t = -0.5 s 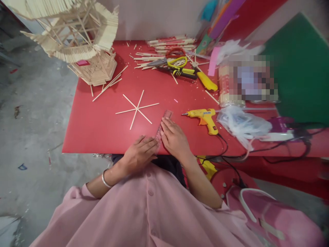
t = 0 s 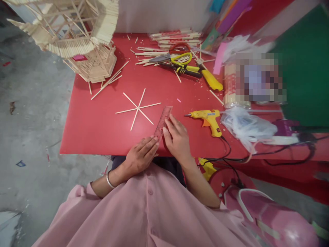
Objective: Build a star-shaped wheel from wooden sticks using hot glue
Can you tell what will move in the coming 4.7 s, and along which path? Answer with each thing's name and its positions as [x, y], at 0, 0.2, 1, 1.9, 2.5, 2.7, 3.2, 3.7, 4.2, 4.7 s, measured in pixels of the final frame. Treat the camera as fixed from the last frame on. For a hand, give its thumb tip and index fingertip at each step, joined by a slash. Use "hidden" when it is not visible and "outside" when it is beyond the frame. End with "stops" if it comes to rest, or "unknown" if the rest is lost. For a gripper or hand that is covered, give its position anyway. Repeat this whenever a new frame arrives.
clear pink plastic ruler: [162, 123] [161, 122] [160, 121] [160, 122] [161, 126] [158, 133] [140, 136] [137, 135] stops
left hand: [155, 153]/[161, 144] [155, 151]/[161, 143] [156, 151]/[160, 141] [156, 150]/[159, 141] [157, 156]/[159, 148] [143, 154]/[150, 151] [122, 144]/[124, 140] [124, 142]/[126, 139] stops
right hand: [165, 129]/[163, 119] [163, 129]/[162, 119] [161, 128]/[160, 117] [161, 129]/[160, 117] [161, 129]/[161, 123] [161, 133]/[161, 131] [145, 146]/[142, 137] [144, 147]/[139, 136] stops

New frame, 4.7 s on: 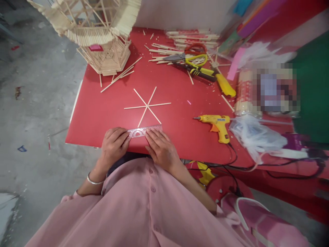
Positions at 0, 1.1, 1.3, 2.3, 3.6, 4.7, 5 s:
left hand: [128, 137]/[131, 134] [140, 126]/[138, 125] [139, 126]/[137, 125] [138, 125]/[137, 125] [138, 125]/[137, 125] [138, 125]/[140, 125] [134, 124]/[140, 123]
right hand: [147, 146]/[144, 133] [146, 146]/[143, 133] [146, 146]/[143, 133] [146, 146]/[143, 133] [160, 130]/[159, 123] stops

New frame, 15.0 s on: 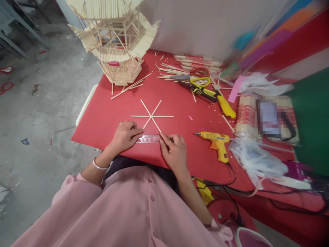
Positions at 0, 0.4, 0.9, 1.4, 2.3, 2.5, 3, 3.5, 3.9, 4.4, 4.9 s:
left hand: [141, 133]/[143, 131] [141, 133]/[143, 131] [141, 133]/[143, 131] [141, 134]/[143, 133] [142, 133]/[143, 132] [142, 133]/[143, 132] [136, 130]/[143, 131] [137, 130]/[144, 132] [138, 130]/[143, 132] [136, 130]/[143, 131] [133, 130]/[142, 131]

